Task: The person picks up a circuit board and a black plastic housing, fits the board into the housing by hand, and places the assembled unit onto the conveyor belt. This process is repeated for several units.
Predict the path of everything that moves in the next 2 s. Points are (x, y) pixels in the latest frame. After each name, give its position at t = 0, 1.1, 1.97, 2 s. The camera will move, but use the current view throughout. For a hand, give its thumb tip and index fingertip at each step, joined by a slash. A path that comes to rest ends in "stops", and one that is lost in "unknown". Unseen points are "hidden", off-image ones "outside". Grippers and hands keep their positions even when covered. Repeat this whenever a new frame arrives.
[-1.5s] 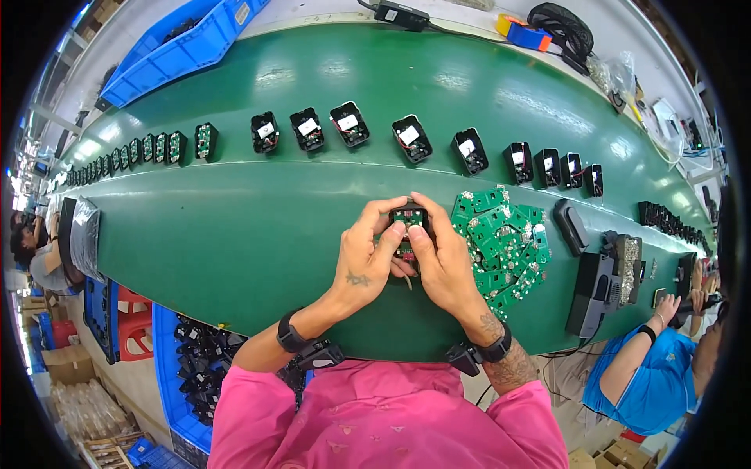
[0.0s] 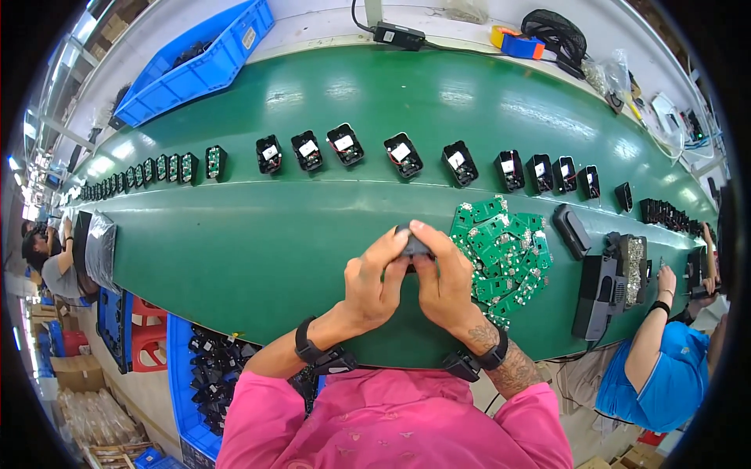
black plastic housing with green circuit board fitted: (413, 243) (239, 156) (250, 155) (250, 155)
black plastic housing with white label: (269, 154) (269, 154) (371, 215) (380, 219)
left hand: (405, 258)/(402, 234) (238, 152)/(234, 144) (368, 236)/(372, 198) (381, 245)/(388, 212)
right hand: (414, 257)/(419, 225) (478, 221)/(489, 198) (463, 241)/(469, 222) (464, 239)/(469, 220)

